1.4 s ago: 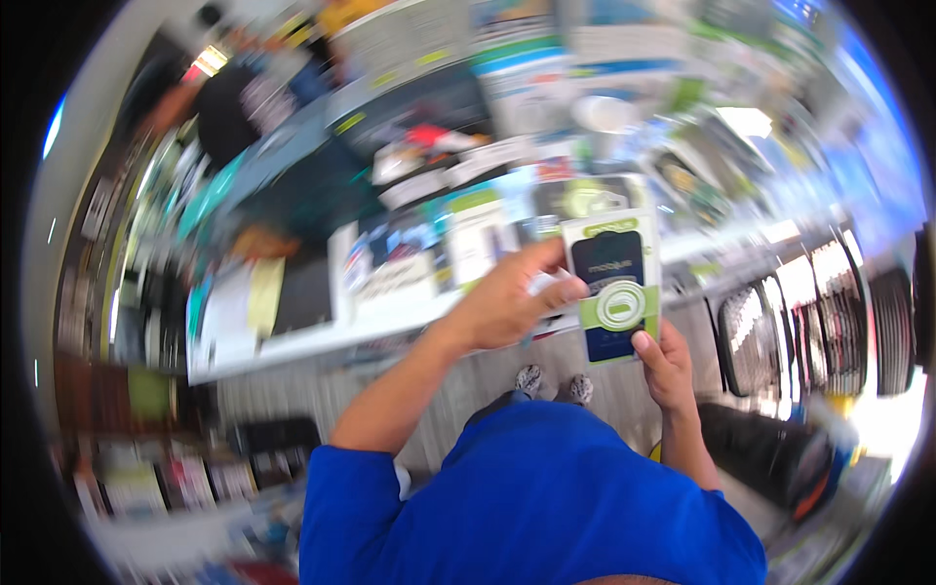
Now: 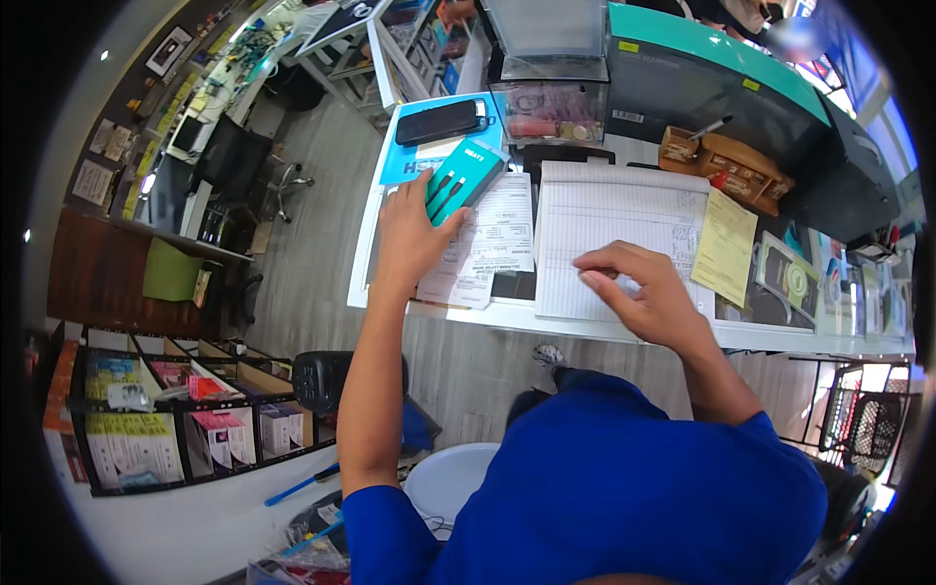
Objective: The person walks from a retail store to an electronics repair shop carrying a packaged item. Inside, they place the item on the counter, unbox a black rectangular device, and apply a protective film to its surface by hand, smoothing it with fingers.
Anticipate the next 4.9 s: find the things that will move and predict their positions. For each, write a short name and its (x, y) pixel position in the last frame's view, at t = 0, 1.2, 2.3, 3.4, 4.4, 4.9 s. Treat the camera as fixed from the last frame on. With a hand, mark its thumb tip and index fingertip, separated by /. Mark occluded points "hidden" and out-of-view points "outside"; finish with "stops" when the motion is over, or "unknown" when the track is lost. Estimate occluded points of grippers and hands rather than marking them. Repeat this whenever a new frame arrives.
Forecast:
teal cable box: (462, 180) (353, 233) (345, 237) (448, 267) (461, 219) (556, 214)
white paper receipts: (483, 241) (476, 253) (467, 247) (527, 256) (718, 211) (716, 219)
left hand: (461, 212)/(421, 173) (343, 262)/(345, 224) (337, 264)/(338, 230) (407, 290)/(456, 263) (461, 271)/(435, 207) (535, 260)/(483, 209)
right hand: (588, 280)/(580, 265) (498, 236)/(501, 223) (449, 198)/(450, 180) (549, 219)/(557, 200) (757, 209)/(765, 202) (580, 231)/(575, 199)

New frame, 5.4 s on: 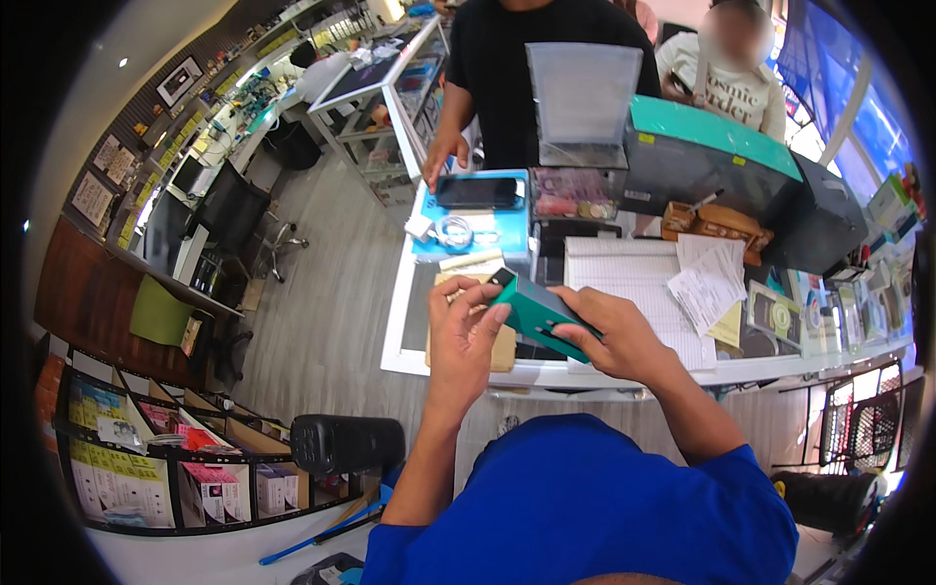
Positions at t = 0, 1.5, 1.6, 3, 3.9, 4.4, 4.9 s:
teal cable box: (541, 314) (483, 314) (485, 314) (598, 286) (629, 276) stops
coiled black cable: hidden hidden hidden (502, 309) (501, 305) (536, 314) (488, 327)
left hand: (507, 309)/(501, 291) (478, 319)/(502, 301) (477, 322)/(503, 304) (482, 329)/(486, 317) (469, 282)/(487, 301) (507, 292)/(521, 297) (460, 302)/(490, 316)
right hand: (561, 334)/(553, 293) (416, 353)/(402, 303) (409, 350)/(397, 305) (682, 238)/(652, 260) (678, 288)/(692, 262) (544, 310)/(538, 294) (513, 311)/(501, 324)

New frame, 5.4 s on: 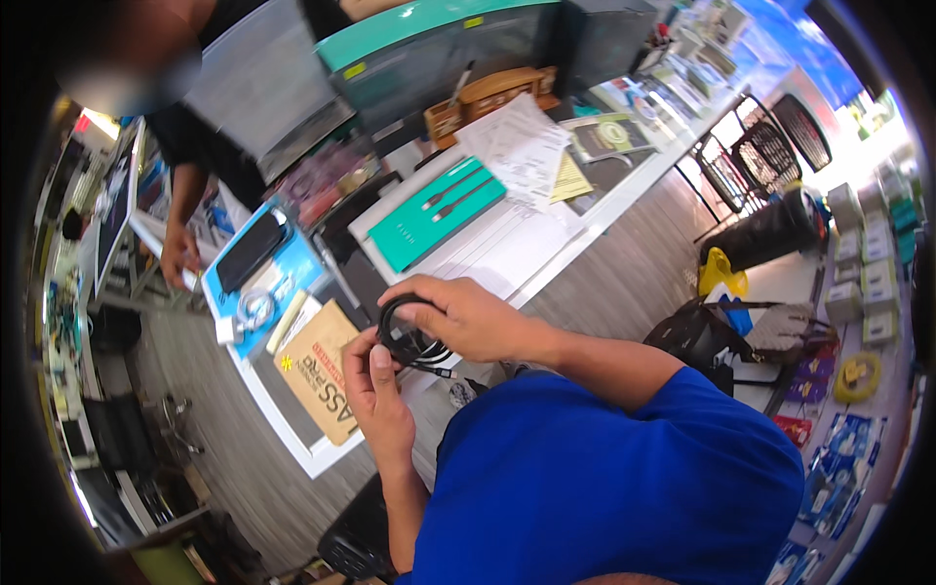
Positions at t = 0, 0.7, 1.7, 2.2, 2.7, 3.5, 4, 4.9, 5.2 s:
clear screen protector package: (607, 137) (607, 137) (602, 141) (596, 138) (599, 118) (665, 125) (648, 129) (601, 131) (601, 131)
teal cable box: (436, 214) (626, 101) (667, 96) stops
white paper receipts: (518, 149) (518, 149) (518, 149) (518, 149) (428, 180) (486, 143) (590, 130) (575, 134) (575, 134)
yellow paper slip: (569, 178) (569, 178) (569, 178) (569, 178) (569, 178) (561, 151) (575, 178) (567, 163) (567, 163)
coiled black cable: (415, 332) (651, 174) (661, 116) (663, 93) stops
left hand: (380, 344)/(380, 329) (610, 139)/(595, 80) (598, 158)/(579, 121) (596, 177)/(583, 117) (484, 234)/(443, 175) (462, 144)/(444, 135) (572, 123)/(557, 95) (261, 271)/(237, 235) (265, 268)/(246, 231)
right hand: (411, 307)/(395, 296) (671, 159)/(651, 150) (653, 81)/(660, 72) (610, 111)/(599, 92) (639, 98)/(632, 91) (693, 136)/(685, 126) (679, 135)/(673, 127) (627, 135)/(615, 126) (586, 185)/(574, 175)

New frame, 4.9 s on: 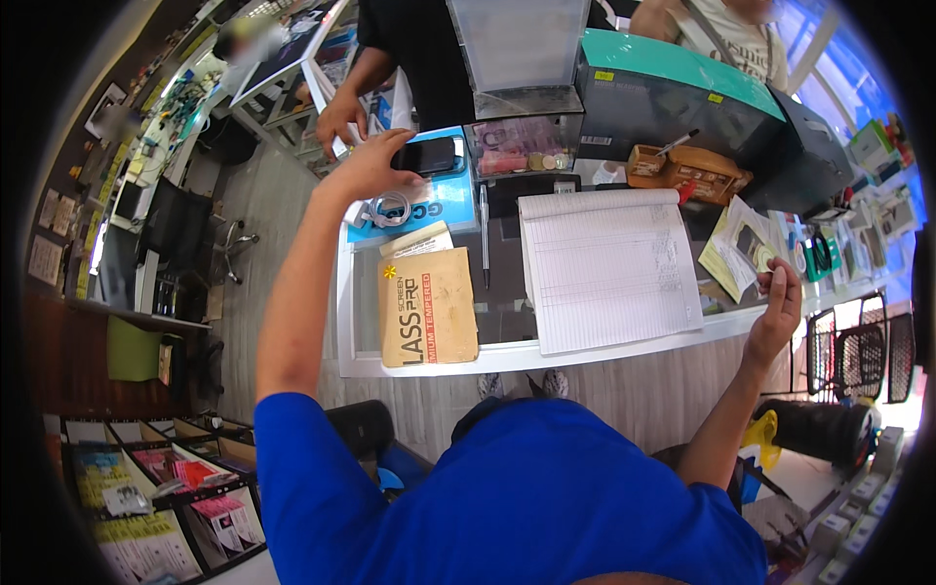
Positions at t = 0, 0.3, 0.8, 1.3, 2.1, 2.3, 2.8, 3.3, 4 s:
black smartphone: (423, 155) (433, 152) (431, 156) (402, 172) (634, 236) (603, 271) (605, 267) (624, 266) (624, 266)
left hand: (415, 178)/(412, 135) (420, 177)/(421, 136) (412, 166)/(428, 140) (387, 162)/(410, 172) (585, 301)/(569, 291) (590, 303)/(576, 249) (577, 303)/(566, 238) (681, 328)/(670, 311) (745, 246)/(730, 253)
right hand: (779, 274)/(774, 260) (728, 295)/(723, 280) (650, 277)/(649, 268) (645, 278)/(641, 270) (642, 280)/(642, 214) (606, 297)/(601, 234) (669, 277)/(682, 227) (762, 268)/(776, 243) (771, 263)/(735, 263)

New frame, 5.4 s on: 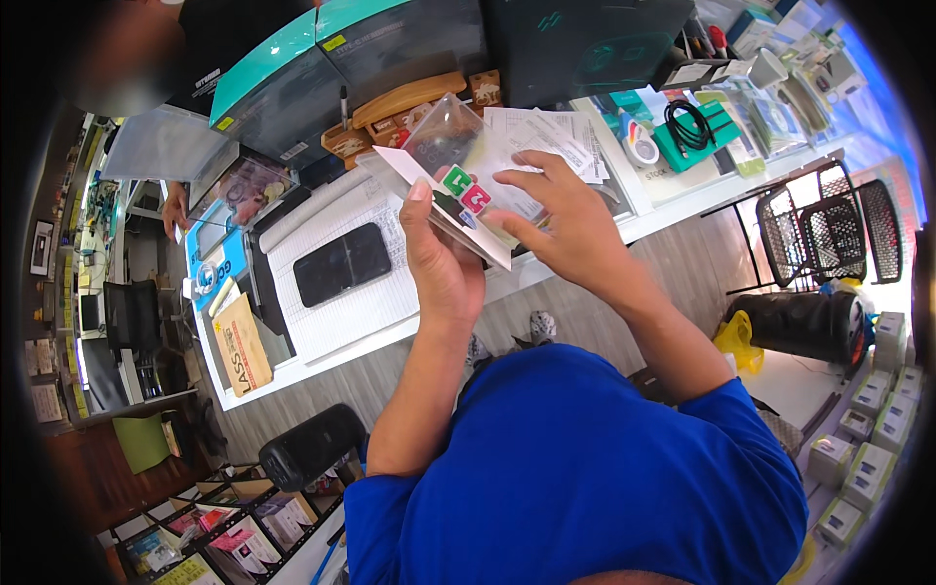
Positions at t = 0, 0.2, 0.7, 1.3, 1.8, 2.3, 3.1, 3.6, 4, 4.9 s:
clear screen protector package: (442, 197) (450, 183) (471, 177) (522, 172) (533, 222) (533, 222) (533, 222) hidden hidden hidden
black glass screen protector: hidden hidden hidden (569, 138) (537, 173) (473, 183) (462, 190) (462, 190) hidden hidden
green and white insert card: hidden hidden hidden (578, 132) (543, 167) (553, 145) (548, 147) (548, 147) hidden hidden
green and pink wipe packets: (467, 190) (472, 179) (515, 173) (598, 120) (563, 127) (562, 106) (355, 312) (243, 390) (234, 446) (165, 414)
left hand: (414, 186)/(438, 169) (425, 182)/(450, 161) (456, 163)/(460, 168) (489, 172)/(459, 162) (496, 144)/(485, 141) (427, 180)/(393, 164) (346, 324)/(343, 320) (234, 396)/(244, 380) (230, 451)/(231, 442) (155, 414)/(156, 405)
right hand: (503, 215)/(505, 180) (490, 206)/(502, 177) (524, 179)/(519, 182) (604, 135)/(610, 134) (569, 144)/(575, 138) (575, 121)/(576, 111) (364, 309)/(369, 300) (274, 405)/(281, 403) (268, 438)/(279, 438) (199, 334)/(206, 332)

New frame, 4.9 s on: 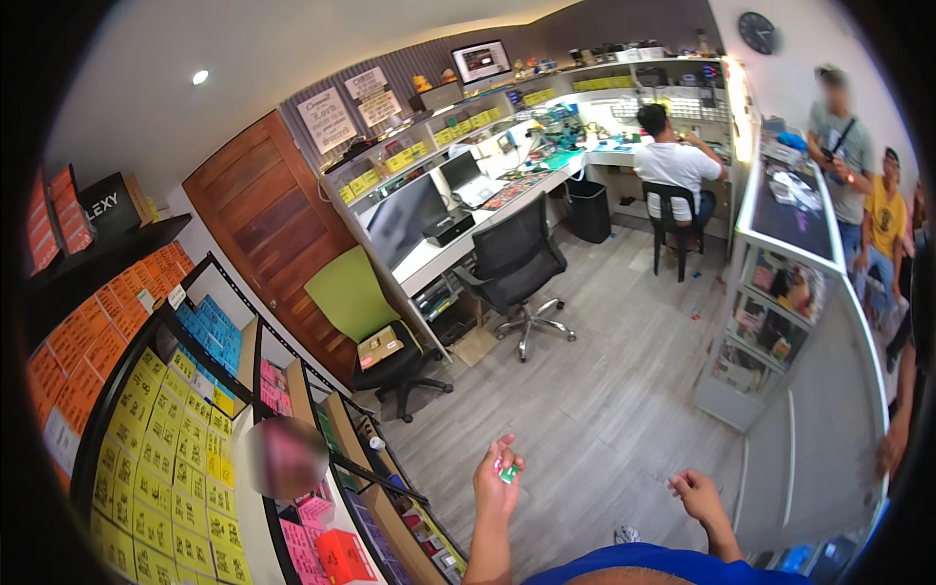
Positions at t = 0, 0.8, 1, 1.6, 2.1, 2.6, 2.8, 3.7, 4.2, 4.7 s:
left hand: (488, 442)/(505, 438) (330, 240)/(332, 241) (324, 200)/(322, 200) (343, 155)/(338, 148) (354, 158)/(356, 145) (340, 148)/(339, 143) (337, 151)/(338, 150) (343, 157)/(344, 154) stops
right hand: (669, 479)/(670, 485) (416, 179)/(420, 178) (388, 156)/(393, 152) (370, 150)/(378, 144) (370, 153)/(371, 149) (372, 154)/(364, 147) (373, 153)/(361, 148) (371, 137)/(378, 136) (369, 144)/(376, 150) (362, 150)/(364, 153)

